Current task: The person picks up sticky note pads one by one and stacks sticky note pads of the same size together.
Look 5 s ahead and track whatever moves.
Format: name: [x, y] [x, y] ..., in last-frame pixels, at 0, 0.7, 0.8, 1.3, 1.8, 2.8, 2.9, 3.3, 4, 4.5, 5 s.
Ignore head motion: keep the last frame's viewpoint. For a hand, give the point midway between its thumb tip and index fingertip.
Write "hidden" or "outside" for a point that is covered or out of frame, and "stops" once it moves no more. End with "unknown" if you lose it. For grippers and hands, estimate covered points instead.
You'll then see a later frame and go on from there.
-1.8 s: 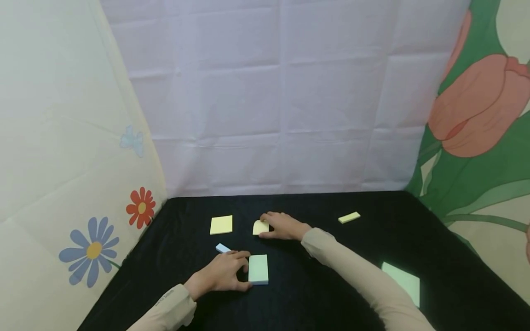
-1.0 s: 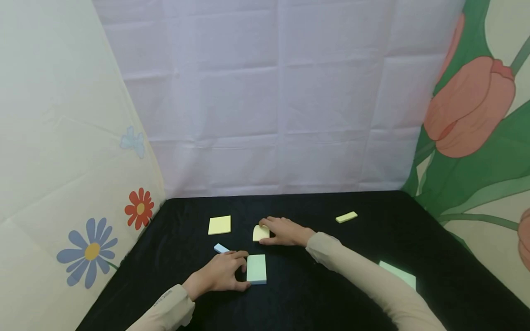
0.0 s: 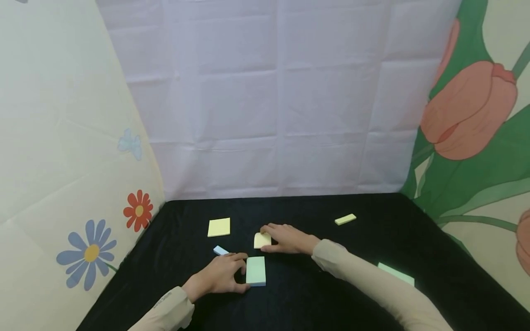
yellow rectangular sticky note pad: [263, 240] [264, 244] [264, 245] [264, 249] [262, 256] [256, 267] stops
right hand: [271, 243] [273, 247] [273, 247] [274, 252] [272, 260] [265, 270] [266, 271] [265, 273] stops

